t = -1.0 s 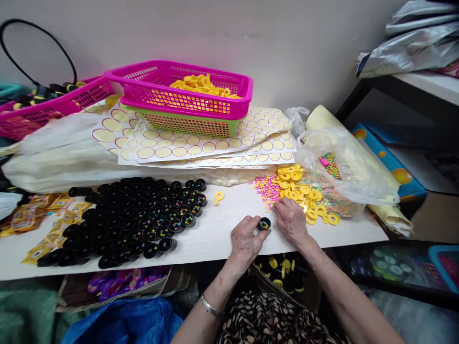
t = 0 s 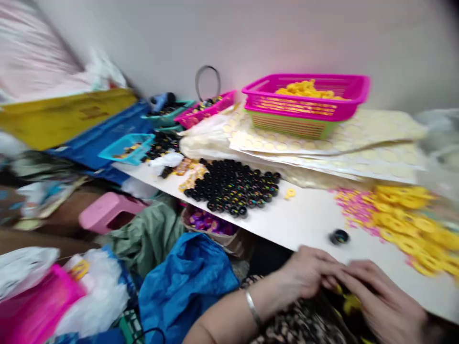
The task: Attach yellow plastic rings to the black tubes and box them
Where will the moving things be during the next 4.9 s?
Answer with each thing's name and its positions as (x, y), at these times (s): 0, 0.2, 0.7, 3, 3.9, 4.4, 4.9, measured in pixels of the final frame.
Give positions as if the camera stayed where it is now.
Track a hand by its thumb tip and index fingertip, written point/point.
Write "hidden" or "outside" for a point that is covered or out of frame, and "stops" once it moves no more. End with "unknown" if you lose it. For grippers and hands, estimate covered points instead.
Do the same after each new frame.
black tube: (339, 237) (339, 237) (339, 237) hidden (351, 231) (351, 231) (345, 234)
yellow plastic ring: hidden hidden hidden hidden outside (367, 268) (347, 230)
left hand: (352, 268)/(344, 272) (343, 255)/(342, 263) (343, 250)/(345, 263) unknown

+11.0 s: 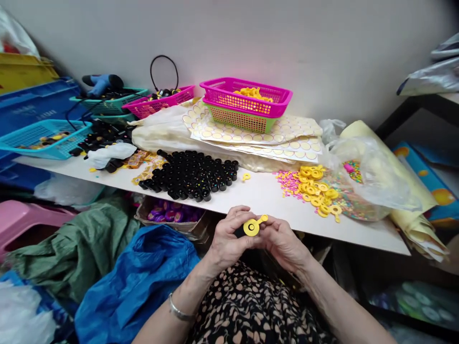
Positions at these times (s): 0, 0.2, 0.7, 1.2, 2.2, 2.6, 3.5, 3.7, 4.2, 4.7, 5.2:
black tube: (250, 230) (255, 235) (269, 246) (284, 253) (276, 248) hidden hidden hidden hidden hidden hidden
yellow plastic ring: (252, 227) (257, 233) (272, 243) (285, 249) (281, 243) (286, 245) hidden hidden hidden hidden hidden
left hand: (263, 241)/(260, 219) (267, 248)/(266, 223) (284, 264)/(286, 241) (295, 260)/(298, 252) (281, 262)/(279, 240) (214, 198)/(206, 193) (213, 195)/(210, 199) (216, 200)/(212, 197) (218, 196)/(210, 192) (228, 185)/(225, 183) (272, 204)/(272, 198)
right hand: (266, 226)/(254, 225) (275, 215)/(258, 224) (288, 232)/(266, 232) (287, 265)/(272, 237) (272, 245)/(269, 235) (286, 250)/(283, 240) (276, 207)/(273, 208) (281, 195)/(282, 195) (282, 197)/(281, 197) (302, 200)/(299, 197) (291, 196)/(287, 199)

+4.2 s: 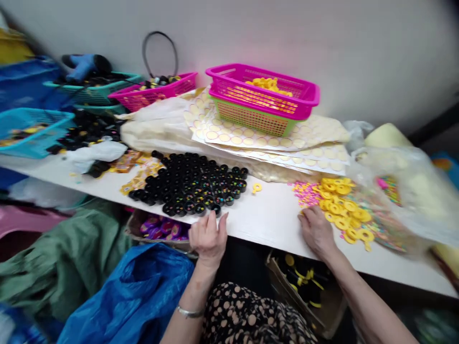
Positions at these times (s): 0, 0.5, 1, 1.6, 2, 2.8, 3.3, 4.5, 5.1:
black tube: hidden hidden (293, 223) (297, 225) (296, 224) (298, 226) (299, 224) (302, 226) (296, 233)
yellow plastic ring: (257, 187) (257, 187) (257, 187) (257, 187) (257, 187) (257, 187) (257, 187) hidden (290, 225)
left hand: (225, 216)/(215, 209) (237, 201)/(233, 198) (290, 227)/(291, 219) (299, 233)/(297, 220) (298, 233)/(296, 220) (296, 230)/(301, 224) (299, 231)/(297, 215) (263, 189)/(261, 187) (314, 223)/(302, 220)
right hand: (301, 216)/(299, 216) (327, 223)/(323, 218) (312, 216)/(307, 218) (315, 226)/(313, 230) (316, 226)/(314, 228) (305, 226)/(296, 227) (353, 233)/(351, 230) (342, 247)/(339, 246) (300, 235)/(303, 228)

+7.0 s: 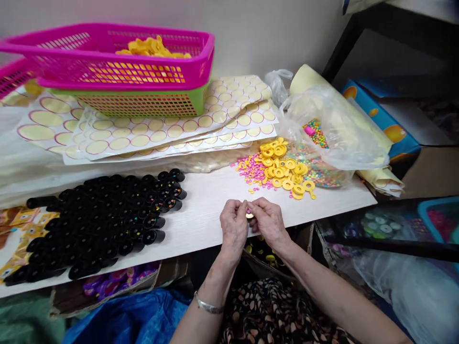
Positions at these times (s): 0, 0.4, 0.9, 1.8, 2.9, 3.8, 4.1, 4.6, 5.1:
black tube: (250, 219) (250, 214) (263, 235) (300, 284) (292, 291) hidden hidden hidden hidden
yellow plastic ring: (250, 215) (253, 210) (267, 233) (308, 287) (298, 294) hidden hidden hidden hidden
left hand: (246, 201)/(246, 209) (246, 204)/(249, 210) (279, 251)/(273, 234) (320, 304)/(322, 292) (316, 318)/(310, 306) (200, 194)/(199, 190) (178, 177)/(176, 178) (188, 175)/(183, 173) (251, 212)/(251, 201)
right hand: (249, 202)/(249, 210) (252, 213)/(249, 209) (283, 250)/(267, 236) outside/(288, 270) (298, 299)/(285, 290) unknown

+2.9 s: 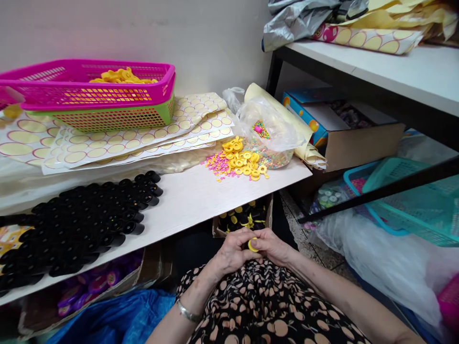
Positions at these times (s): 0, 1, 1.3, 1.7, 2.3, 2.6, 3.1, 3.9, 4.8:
left hand: (264, 255)/(261, 250) (168, 185)/(168, 183) (149, 177)/(147, 178) (158, 173)/(153, 172) (216, 196)/(215, 186) (220, 197)/(217, 188) (225, 197)/(219, 189) (219, 196)/(220, 190) (219, 195)/(217, 187)

